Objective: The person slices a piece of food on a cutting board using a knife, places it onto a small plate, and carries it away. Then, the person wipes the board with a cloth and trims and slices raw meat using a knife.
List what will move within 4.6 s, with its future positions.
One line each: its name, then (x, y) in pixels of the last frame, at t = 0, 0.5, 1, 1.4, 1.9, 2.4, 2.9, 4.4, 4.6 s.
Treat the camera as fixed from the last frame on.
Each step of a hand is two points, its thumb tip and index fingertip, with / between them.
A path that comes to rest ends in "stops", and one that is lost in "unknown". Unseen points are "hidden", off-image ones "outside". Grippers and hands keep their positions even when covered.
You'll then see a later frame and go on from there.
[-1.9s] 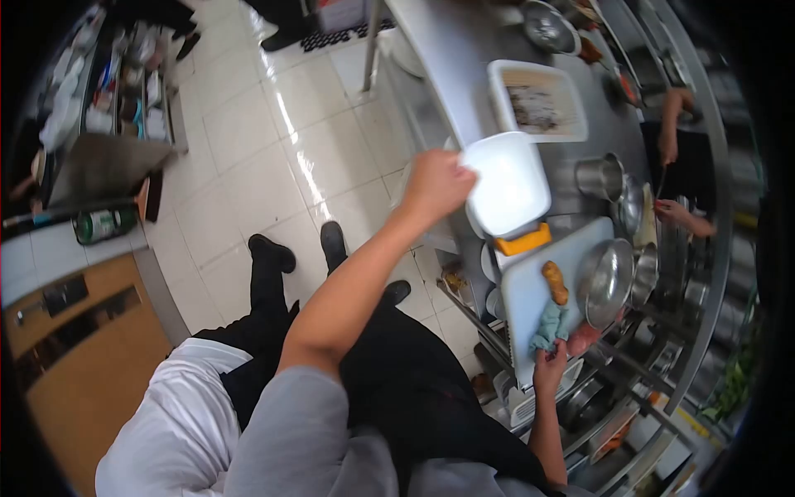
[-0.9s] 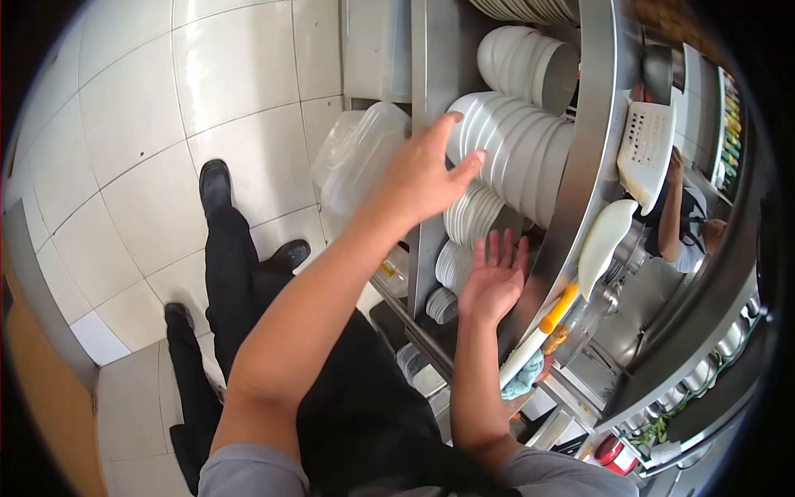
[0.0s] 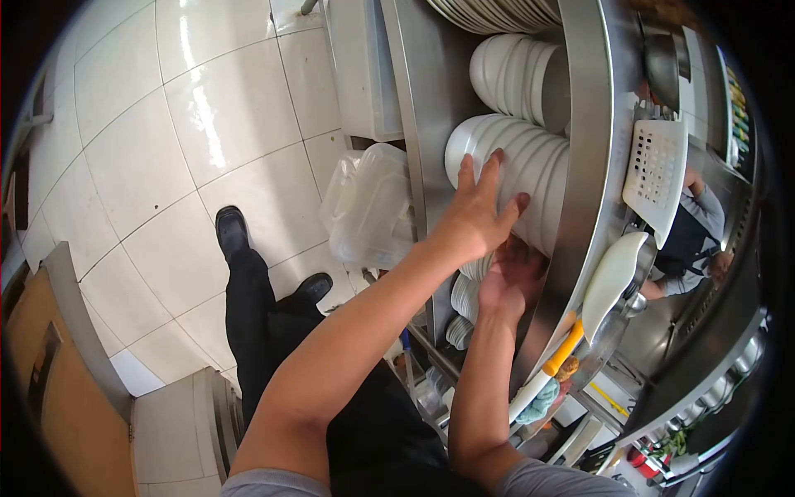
knife with orange handle: (579, 328) (579, 328) (579, 328) (579, 328) (579, 328) (579, 328) (579, 328) (568, 377) (580, 406)
teal cloth: (540, 403) (540, 403) (540, 403) (540, 403) (520, 434) (531, 422) (535, 427) (549, 437) (549, 437)
wide shallow steel bowl: (601, 347) (601, 347) (601, 347) (601, 347) (601, 347) (601, 347) (615, 363) (622, 353) (622, 353)
left hand: (519, 200)/(489, 150) (394, 196)/(390, 169) (328, 326)/(332, 308) (553, 443)/(563, 429) (516, 447)/(512, 444) (585, 418)/(595, 402) (613, 378)/(621, 371) (541, 417)/(582, 371) (562, 446)/(566, 421)
right hand: (541, 247)/(538, 225) (496, 290)/(494, 272) (509, 427)/(524, 411) (532, 422)/(545, 413) (536, 431)/(530, 429) (532, 425)/(545, 416) (526, 437)/(537, 428) (559, 422)/(567, 416) (576, 399)/(589, 391)

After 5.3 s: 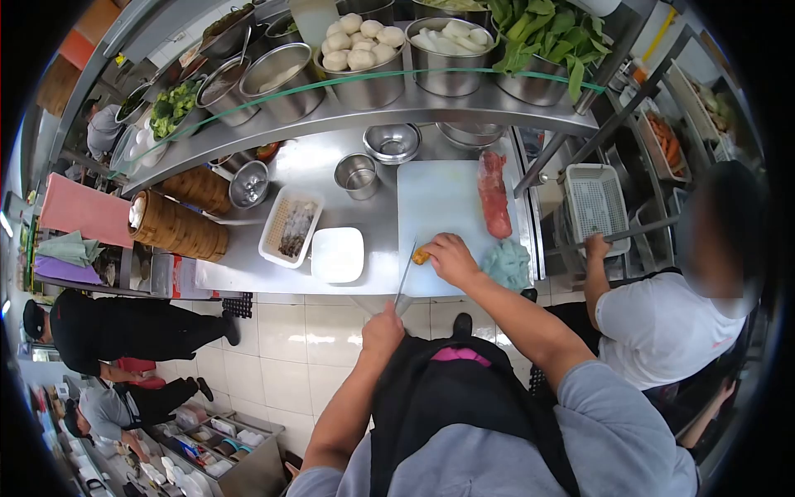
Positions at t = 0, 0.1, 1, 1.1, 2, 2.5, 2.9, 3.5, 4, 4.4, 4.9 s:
knife with orange handle: (401, 286) (403, 282) (410, 283) (408, 294) (419, 277) (417, 279) (415, 286) (423, 272) (422, 279) (421, 280) (425, 288)
left hand: (395, 314)/(389, 308) (395, 311)/(390, 307) (406, 313)/(397, 304) (403, 326)/(394, 317) (416, 305)/(409, 296) (412, 309)/(406, 299) (410, 319)/(402, 310) (421, 301)/(413, 294) (418, 308)/(412, 302) (417, 308)/(411, 302) (422, 318)/(413, 311)
right hand: (434, 256)/(424, 249) (434, 255)/(425, 249) (433, 254)/(425, 247) (433, 255)/(426, 248) (431, 255)/(429, 249) (432, 254)/(430, 246) (441, 250)/(436, 244) (440, 251)/(434, 245) (481, 250)/(477, 235) (485, 254)/(488, 248) (445, 246)/(440, 240)

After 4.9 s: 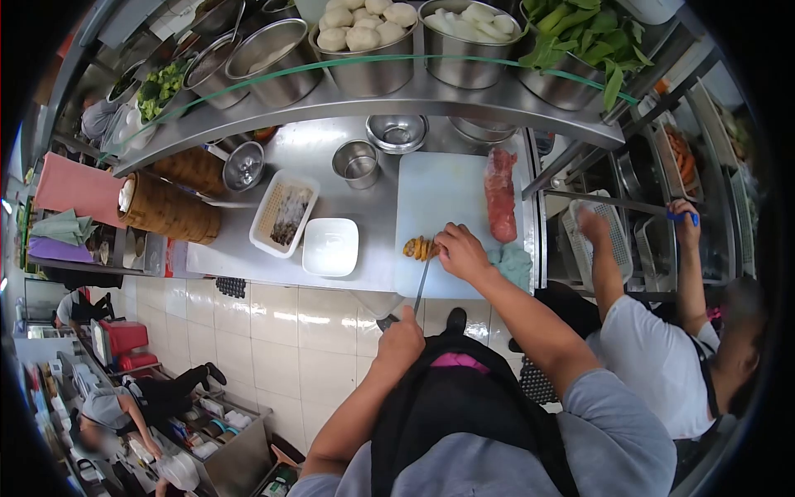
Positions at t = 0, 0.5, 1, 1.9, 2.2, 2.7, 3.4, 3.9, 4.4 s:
knife with orange handle: (420, 291) (427, 271) (427, 270) (421, 283) (416, 283) (426, 286) (430, 279) (428, 288) (425, 281)
teal cloth: (513, 263) (513, 263) (513, 263) (500, 268) (494, 271) (515, 258) (515, 258) (515, 258) (503, 269)
left hand: (415, 321)/(406, 312) (425, 299)/(417, 289) (422, 302)/(412, 286) (415, 313)/(408, 304) (409, 313)/(402, 301) (419, 319)/(410, 306) (422, 310)/(416, 299) (422, 316)/(416, 308) (418, 316)/(411, 309)
right hand: (445, 247)/(441, 240) (443, 248)/(438, 241) (443, 245)/(440, 240) (508, 274)/(503, 260) (505, 263)/(502, 252) (449, 244)/(445, 238) (449, 242)/(446, 239) (448, 245)/(447, 240) (510, 274)/(512, 263)

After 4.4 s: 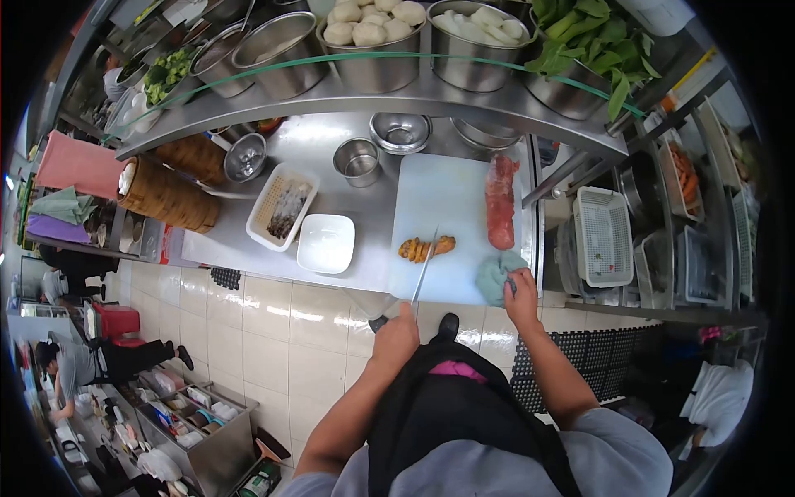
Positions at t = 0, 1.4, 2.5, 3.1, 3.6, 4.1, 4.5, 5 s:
knife with orange handle: (419, 283) (431, 276) (429, 292) (435, 281) (421, 268) (416, 198) (414, 206) (414, 206)
left hand: (410, 318)/(403, 311) (425, 306)/(418, 295) (423, 323)/(415, 311) (429, 311)/(422, 298) (413, 295)/(403, 288) (407, 221)/(410, 200) (420, 259)/(419, 232) (418, 267)/(418, 238)
right hand: (505, 281)/(508, 270) (447, 249)/(445, 240) (452, 249)/(451, 242) (451, 248)/(452, 243) (475, 252)/(475, 243) (481, 268)/(482, 254) (447, 257)/(442, 235) (454, 251)/(437, 236)

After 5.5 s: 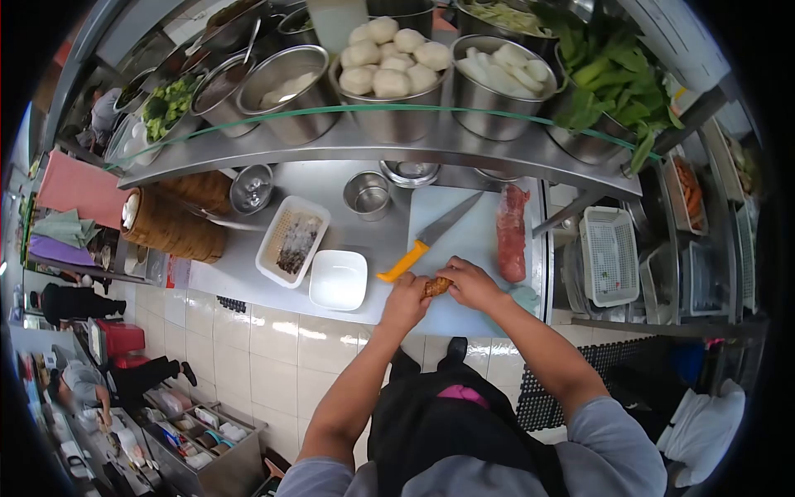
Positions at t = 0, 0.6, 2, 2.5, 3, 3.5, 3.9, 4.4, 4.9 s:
small white square plate: (338, 280) (338, 280) (240, 399) (178, 446) hidden hidden hidden hidden hidden
golden fried food roll: (434, 287) (340, 275) (240, 400) (178, 446) hidden hidden hidden hidden hidden
left hand: (428, 297)/(428, 277) (334, 290)/(328, 276) (233, 412)/(234, 406) (186, 457)/(187, 456) unknown
right hand: (453, 286)/(437, 273) (354, 276)/(347, 263) (467, 427)/(466, 425) (322, 423)/(326, 423) unknown

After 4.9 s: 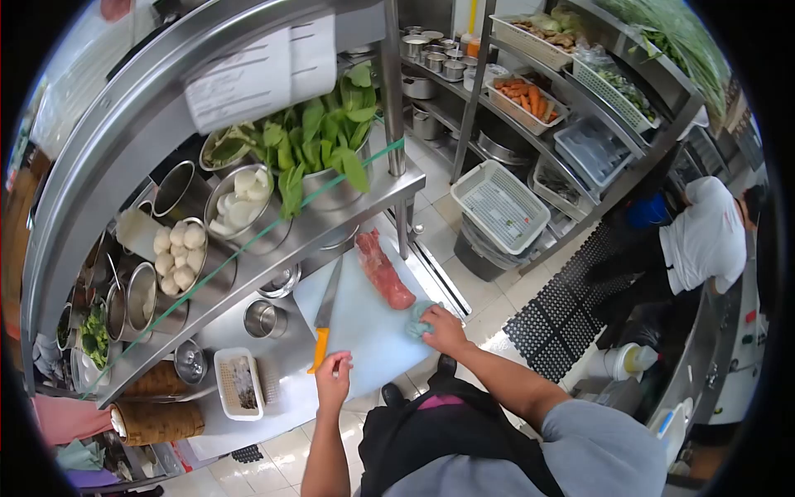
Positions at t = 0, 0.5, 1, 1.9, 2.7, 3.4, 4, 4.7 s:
knife with orange handle: (323, 322) (323, 322) (320, 332) (289, 483) (306, 416) (339, 334) stops
teal cloth: (422, 319) (420, 264) (431, 317) (309, 416) (385, 324) (436, 292) stops
left hand: (344, 356)/(347, 351) (343, 369)/(339, 363) (327, 358)/(318, 344) (309, 495)/(293, 489) (305, 440)/(306, 428) (327, 362)/(318, 347) (297, 388)/(282, 379) (297, 389)/(282, 380)
right hand: (428, 329)/(424, 313) (425, 273)/(420, 261) (434, 324)/(427, 311) (320, 419)/(309, 411) (383, 312)/(384, 305) (438, 298)/(434, 281) stops

